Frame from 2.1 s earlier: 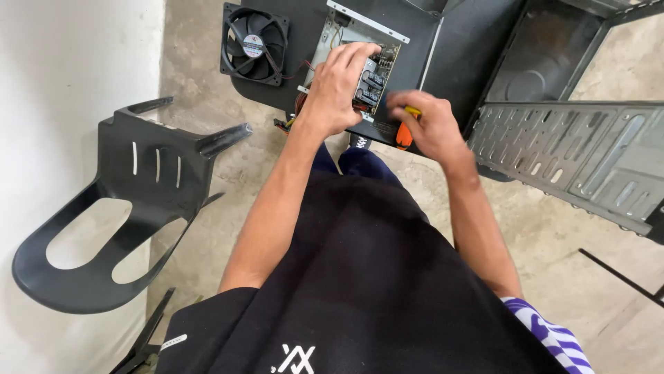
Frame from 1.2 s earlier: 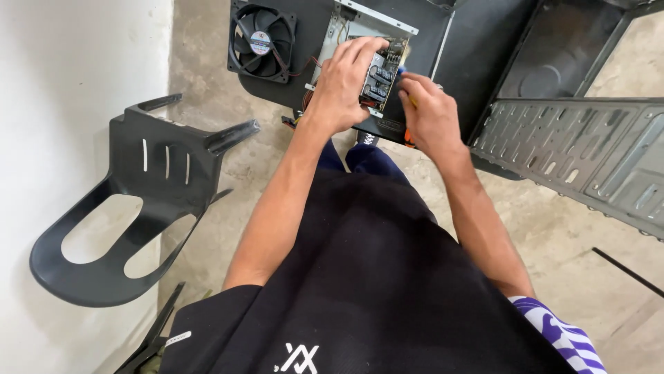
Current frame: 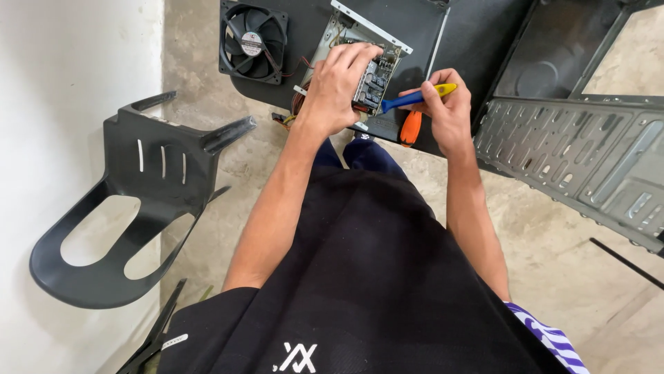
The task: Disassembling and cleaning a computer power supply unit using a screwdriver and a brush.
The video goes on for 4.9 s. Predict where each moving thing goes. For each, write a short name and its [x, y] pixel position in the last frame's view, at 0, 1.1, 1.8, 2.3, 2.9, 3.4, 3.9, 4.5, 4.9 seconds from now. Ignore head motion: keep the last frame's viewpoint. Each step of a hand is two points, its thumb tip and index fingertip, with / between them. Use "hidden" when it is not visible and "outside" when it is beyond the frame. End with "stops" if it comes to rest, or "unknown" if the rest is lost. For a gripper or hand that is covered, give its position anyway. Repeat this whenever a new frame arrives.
brush with blue and yellow handle: [403, 101] [403, 99] [387, 81] [384, 80] [389, 94] [388, 91] [394, 89] [382, 102] [371, 111]
power supply circuit board: [367, 79] [346, 69] [347, 69] [347, 69] [347, 71] [343, 69] [344, 68] [356, 68] [355, 69]
left hand: [350, 110]/[379, 52] [355, 70]/[357, 40] [341, 88]/[359, 44] [364, 75]/[360, 44] [358, 66]/[365, 44] [350, 56]/[358, 47] [351, 64]/[359, 40] [351, 100]/[368, 39] [343, 97]/[366, 40]
right hand: [424, 80]/[430, 86] [402, 84]/[398, 82] [370, 62]/[372, 71] [368, 63]/[366, 69] [368, 93]/[372, 96] [370, 86]/[374, 89] [386, 75]/[383, 72] [382, 102]/[374, 96] [386, 112]/[375, 110]

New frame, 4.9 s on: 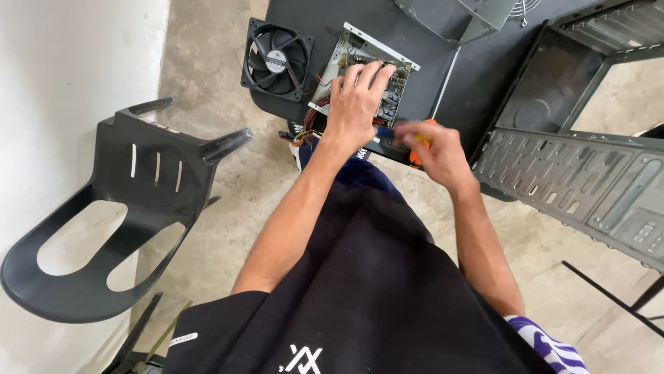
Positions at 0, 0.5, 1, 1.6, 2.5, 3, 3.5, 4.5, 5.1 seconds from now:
brush with blue and yellow handle: [392, 133] [400, 130] [422, 101] [408, 121] [449, 121] [336, 57] [319, 51] [329, 43] [328, 51]
left hand: [361, 118]/[390, 69] [362, 120]/[390, 70] [364, 123]/[391, 72] [365, 124]/[391, 70] [359, 121]/[390, 73] [372, 101]/[388, 86] [375, 106]/[396, 73] [381, 104]/[396, 78] [378, 106]/[394, 87]
right hand: [406, 135]/[396, 133] [406, 131]/[404, 130] [431, 115]/[429, 101] [415, 122]/[408, 120] [458, 128]/[469, 123] [350, 52]/[351, 49] [334, 42]/[329, 44] [339, 34]/[337, 37] [337, 40]/[336, 43]

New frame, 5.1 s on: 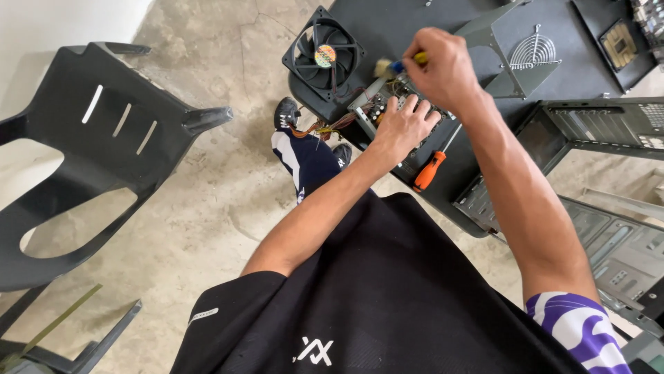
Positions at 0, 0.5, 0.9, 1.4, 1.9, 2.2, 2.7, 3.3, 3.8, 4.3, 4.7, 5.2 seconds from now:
brush with blue and yellow handle: [400, 65] [433, 57] [489, 173] [453, 146] [466, 150] [452, 148] [447, 155] [462, 147] [459, 151] [449, 160] [449, 150] [444, 138]
power supply circuit board: [402, 118] [401, 115] [413, 119] [415, 120] [418, 118] [415, 120] stops
left hand: [408, 127]/[429, 115] [418, 123]/[425, 115] [395, 134]/[437, 106] [395, 138]/[437, 108] [399, 138]/[439, 108] [397, 139]/[437, 110] stops
right hand: [411, 59]/[413, 62] [449, 57]/[458, 56] [495, 189]/[501, 187] [451, 151]/[451, 149] [467, 156]/[474, 153] [456, 155]/[451, 153] [459, 150]/[474, 152] [463, 159]/[462, 166] [462, 161]/[461, 170] [454, 164]/[460, 170] [453, 160]/[455, 167] [441, 136]/[440, 130]

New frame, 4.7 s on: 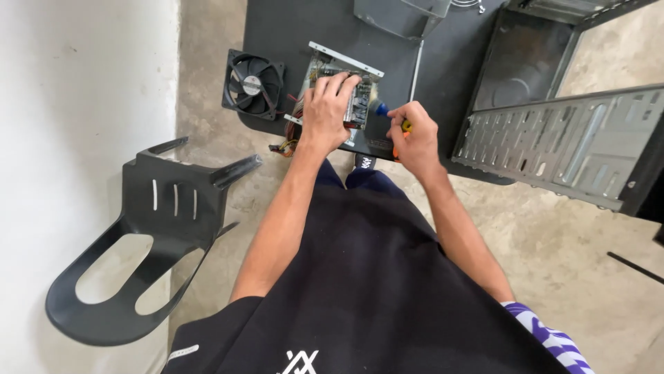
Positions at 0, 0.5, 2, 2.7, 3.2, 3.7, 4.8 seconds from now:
brush with blue and yellow handle: [386, 111] [380, 101] [363, 59] [374, 133] [383, 120] [436, 128] [389, 108]
right hand: [398, 119]/[399, 126] [375, 102]/[370, 96] [380, 78]/[362, 74] [391, 135]/[393, 125] [397, 120]/[395, 115] [451, 150]/[443, 144] [398, 106]/[399, 101]

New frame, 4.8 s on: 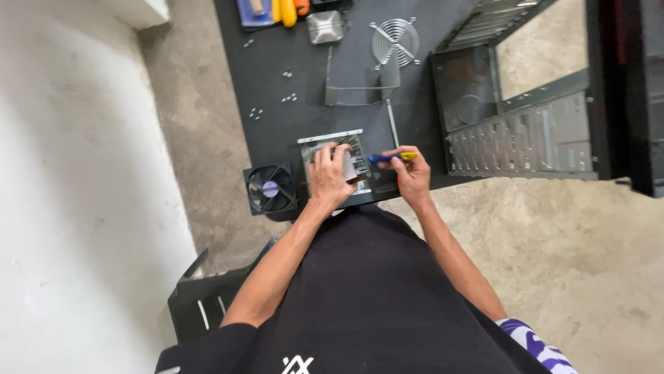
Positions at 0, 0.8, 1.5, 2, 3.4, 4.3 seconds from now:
brush with blue and yellow handle: [384, 158] [376, 163] [410, 141] stops
power supply circuit board: [339, 166] [340, 164] [337, 167] [338, 170] [332, 174] [333, 181]
left hand: [353, 184]/[349, 150] [353, 187]/[350, 152] [350, 187]/[350, 155] [342, 186]/[353, 155] [305, 172]/[301, 170] [289, 177]/[299, 172]
right hand: [393, 156]/[392, 152] [379, 162]/[376, 157] [404, 164]/[399, 153] [370, 170]/[369, 161] [358, 164]/[361, 173] [370, 173]/[361, 179]

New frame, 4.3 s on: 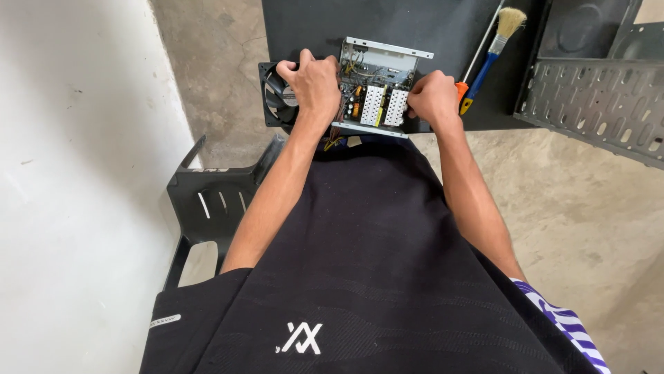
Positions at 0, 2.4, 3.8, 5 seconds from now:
orange-handled screwdriver: [462, 86] [462, 86] [462, 199] [437, 176]
small silver screw: hidden hidden [388, 128] [347, 109]
right hand: [423, 100]/[409, 105] [459, 103]/[462, 107] [471, 211]/[473, 196] [455, 209]/[464, 188]

